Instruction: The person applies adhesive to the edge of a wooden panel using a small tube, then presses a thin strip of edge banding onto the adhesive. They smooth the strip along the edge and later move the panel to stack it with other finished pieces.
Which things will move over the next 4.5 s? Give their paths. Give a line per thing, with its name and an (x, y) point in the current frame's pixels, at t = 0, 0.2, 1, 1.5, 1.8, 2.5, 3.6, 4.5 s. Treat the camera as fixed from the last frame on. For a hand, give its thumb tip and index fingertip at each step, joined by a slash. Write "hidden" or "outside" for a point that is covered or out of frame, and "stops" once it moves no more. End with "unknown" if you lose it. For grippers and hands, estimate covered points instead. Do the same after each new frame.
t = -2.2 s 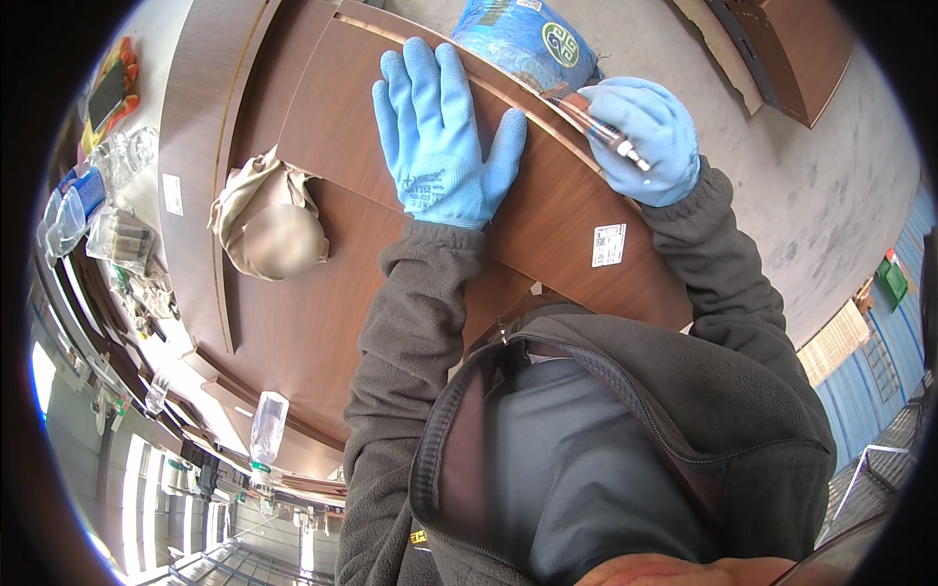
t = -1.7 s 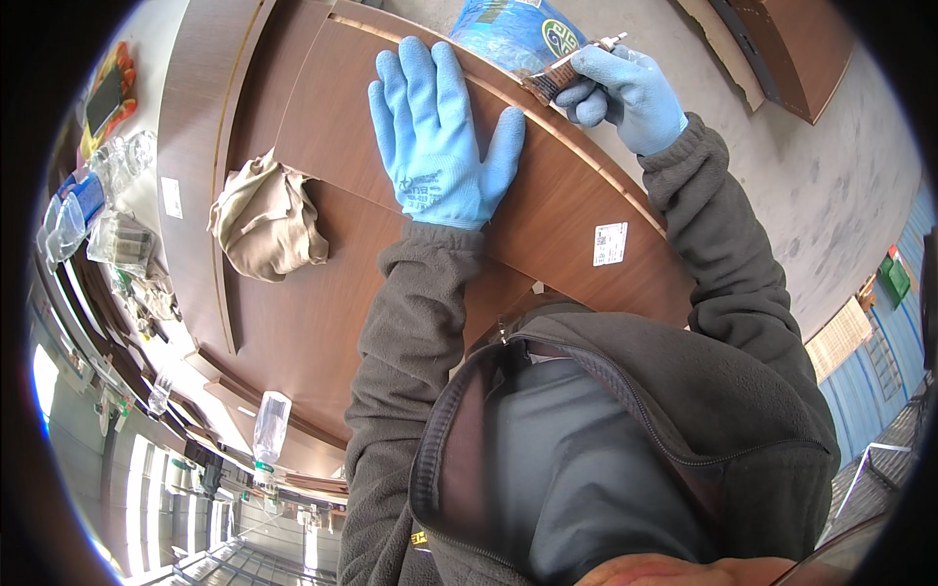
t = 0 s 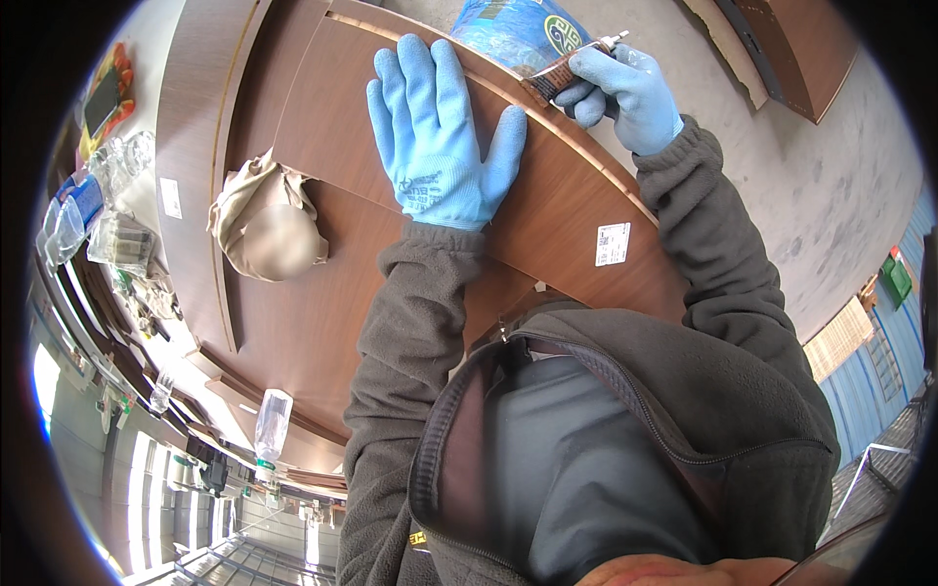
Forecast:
small brown adhesive tube: (569, 70) (577, 68) (563, 63) (576, 62) (573, 63) (564, 58) (559, 76) (598, 98)
right hand: (580, 55)/(565, 74) (584, 50)/(568, 67) (579, 52)/(558, 64) (590, 55)/(563, 62) (586, 56)/(562, 62) (574, 48)/(560, 50) (552, 86)/(555, 73) (590, 108)/(579, 79)

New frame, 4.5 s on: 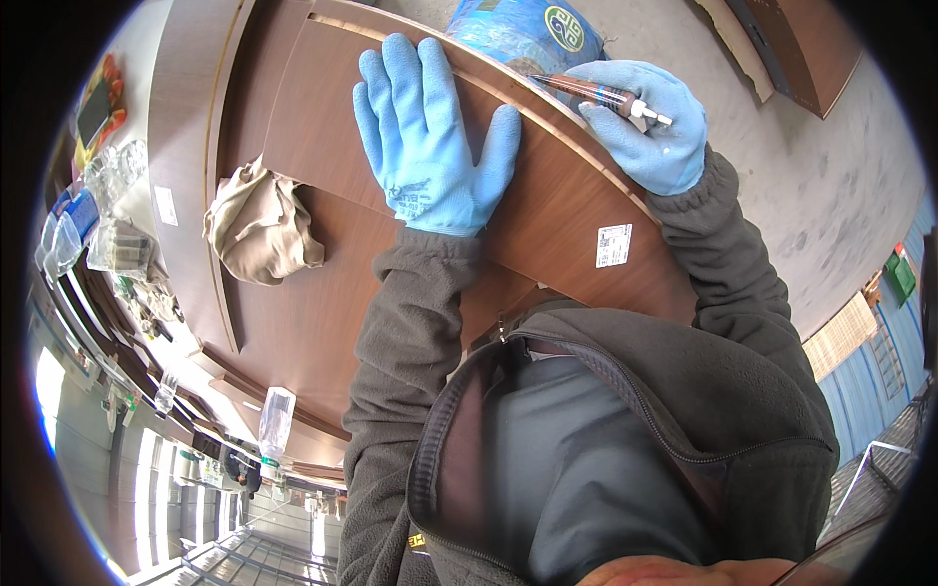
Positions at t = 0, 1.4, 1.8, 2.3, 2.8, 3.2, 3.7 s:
small brown adhesive tube: (598, 95) (604, 110) (593, 66) (656, 81) (707, 110) (734, 104) (755, 124)
right hand: (589, 105)/(577, 75) (590, 109)/(576, 79) (613, 53)/(586, 69) (680, 75)/(640, 73) (725, 111)/(690, 100) (755, 111)/(725, 96) (774, 127)/(744, 112)

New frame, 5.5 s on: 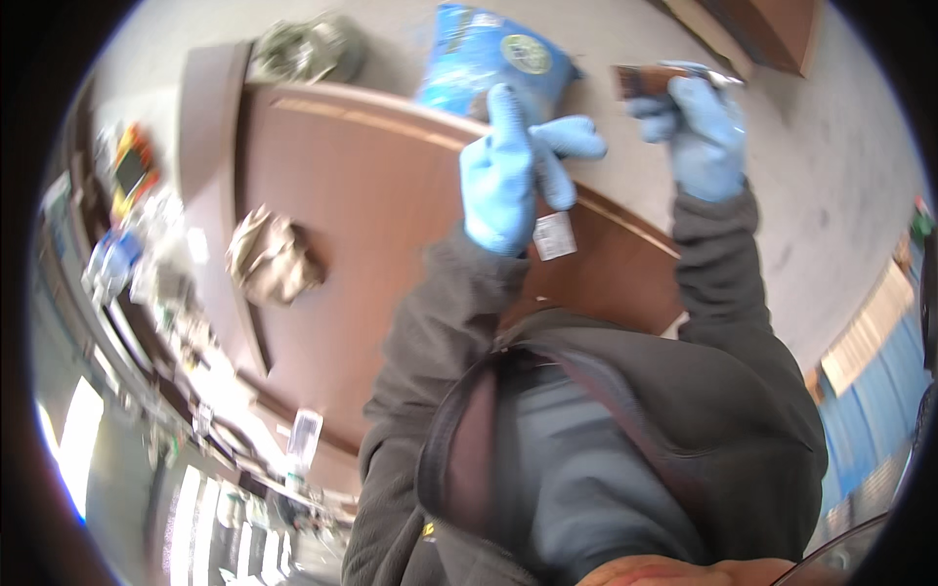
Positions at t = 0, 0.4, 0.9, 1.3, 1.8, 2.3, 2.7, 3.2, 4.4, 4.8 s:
small brown adhesive tube: (667, 81) (635, 93) (562, 186) (591, 147) (497, 95) (437, 92) (446, 89) (452, 73) (454, 83) (467, 112)
left hand: (529, 112)/(568, 128) (283, 253)/(260, 264) (289, 273)/(277, 266) (304, 273)/(256, 280) (415, 185)/(352, 162) (418, 181)/(359, 158) stops
right hand: (684, 81)/(653, 74) (647, 89)/(621, 80) (571, 177)/(570, 165) (576, 147)/(569, 122) (503, 89)/(493, 93) (427, 106)/(442, 90) (431, 102)/(440, 83) (444, 80)/(452, 65) (453, 85)/(453, 77) (462, 114)/(442, 99)

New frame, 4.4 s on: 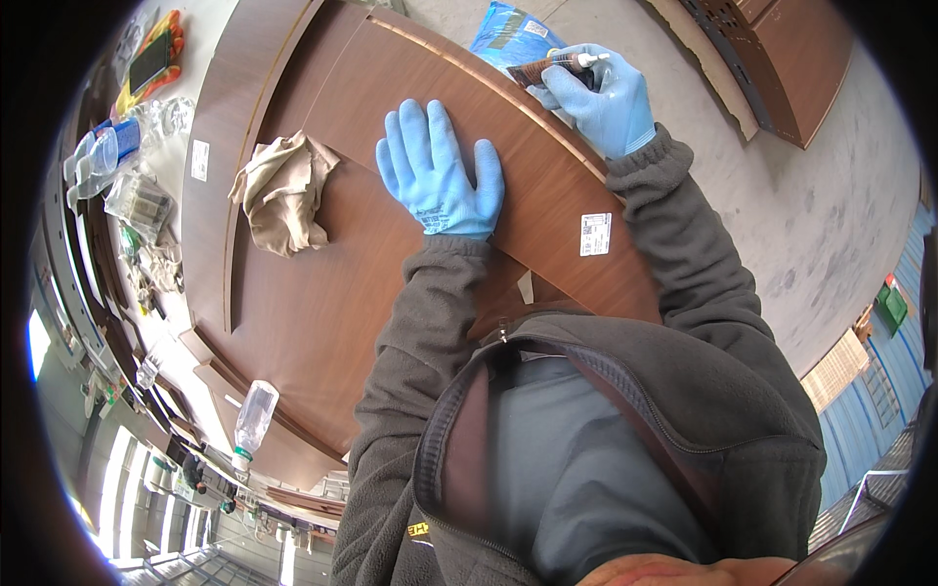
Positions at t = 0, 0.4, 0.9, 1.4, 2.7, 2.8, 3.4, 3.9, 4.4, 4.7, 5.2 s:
small brown adhesive tube: (550, 69) (558, 97) (547, 107) (555, 102) (555, 66) (555, 79) (559, 97) (556, 101) (562, 100) stops
right hand: (551, 70)/(548, 63) (552, 98)/(540, 77) (543, 113)/(537, 93) (555, 110)/(547, 91) (550, 70)/(551, 62) (544, 87)/(543, 65) (549, 104)/(540, 84) (552, 102)/(543, 88) (565, 103)/(550, 83) stops

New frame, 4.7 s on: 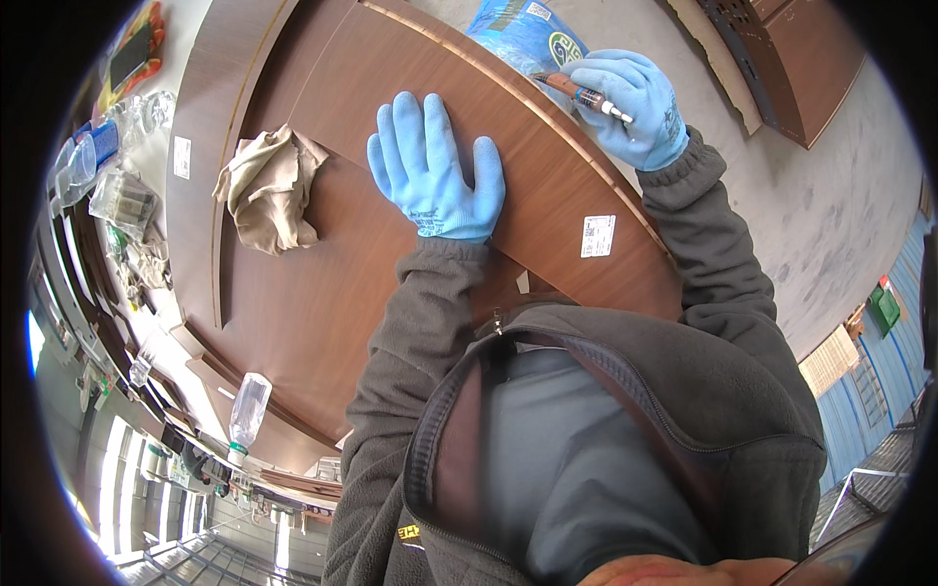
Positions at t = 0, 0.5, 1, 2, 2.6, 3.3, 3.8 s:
small brown adhesive tube: (580, 94) (573, 96) (576, 62) (572, 62) (572, 61) (559, 63) (571, 65)
right hand: (577, 94)/(568, 78) (571, 96)/(563, 80) (592, 57)/(566, 63) (582, 54)/(555, 59) (575, 63)/(560, 62) (568, 56)/(547, 62) (577, 59)/(556, 63)

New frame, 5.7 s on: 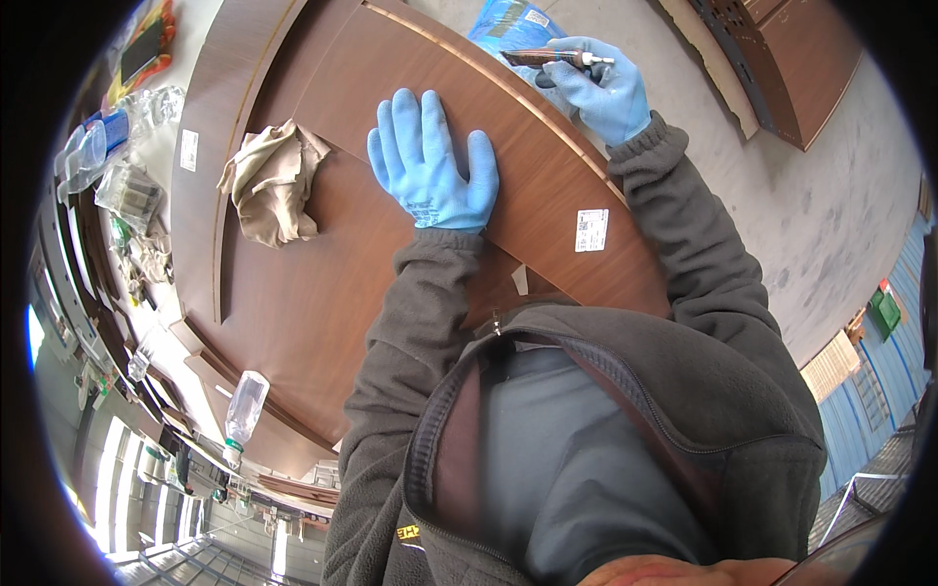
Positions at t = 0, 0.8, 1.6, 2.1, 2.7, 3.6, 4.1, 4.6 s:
small brown adhesive tube: (550, 59) (614, 91) (468, 134) (213, 202) hidden hidden hidden hidden
brown wooden panel with groove: (500, 158) (500, 158) (500, 158) (500, 158) (521, 126) (556, 286) (597, 293) (652, 299)
right hand: (548, 66)/(540, 51) (612, 102)/(600, 86) (461, 148)/(446, 141) (612, 157)/(638, 122) (646, 181)/(647, 204) (655, 419)/(698, 426) (590, 440)/(644, 413) (731, 381)/(762, 364)

